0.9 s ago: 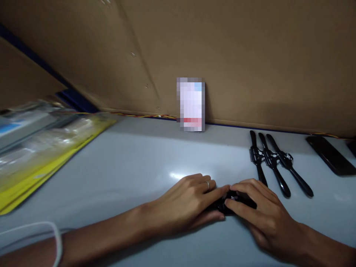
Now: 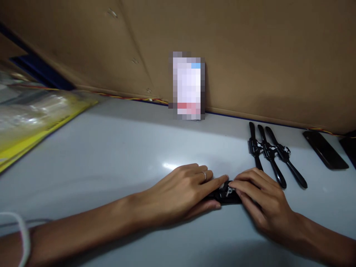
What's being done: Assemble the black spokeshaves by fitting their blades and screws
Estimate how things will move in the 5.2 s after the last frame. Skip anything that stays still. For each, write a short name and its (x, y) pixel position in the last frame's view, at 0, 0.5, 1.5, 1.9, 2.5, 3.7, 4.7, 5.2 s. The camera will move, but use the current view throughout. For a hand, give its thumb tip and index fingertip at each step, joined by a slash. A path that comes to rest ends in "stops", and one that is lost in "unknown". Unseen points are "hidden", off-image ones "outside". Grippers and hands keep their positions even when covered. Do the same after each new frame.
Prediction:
small silver thumb screw: (229, 191) (230, 192) (237, 182) (235, 185) (235, 180) hidden hidden hidden
black spokeshave cap plate: (226, 194) (226, 194) (226, 194) (226, 194) (226, 194) (228, 190) (227, 183) (227, 174)
left hand: (221, 201)/(228, 179) (220, 202)/(226, 180) (220, 202)/(224, 183) (220, 201)/(225, 182) (217, 197)/(235, 184) (218, 198)/(219, 189) (219, 197)/(217, 190) (219, 197)/(214, 192)
right hand: (240, 190)/(229, 190) (237, 190)/(234, 194) (245, 183)/(241, 192) (242, 186)/(236, 193) (241, 184)/(236, 193) (239, 192)/(231, 192) (236, 193)/(227, 180) (236, 192)/(228, 175)

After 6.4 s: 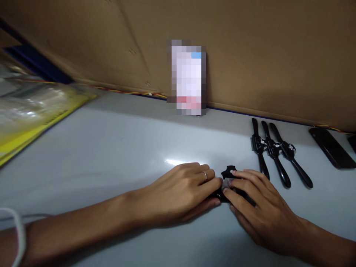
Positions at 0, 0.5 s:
gray steel spokeshave blade: (228, 186) (226, 173)
left hand: (219, 195)/(218, 189) (218, 192)/(208, 196)
right hand: (239, 197)/(224, 193) (234, 199)/(223, 182)

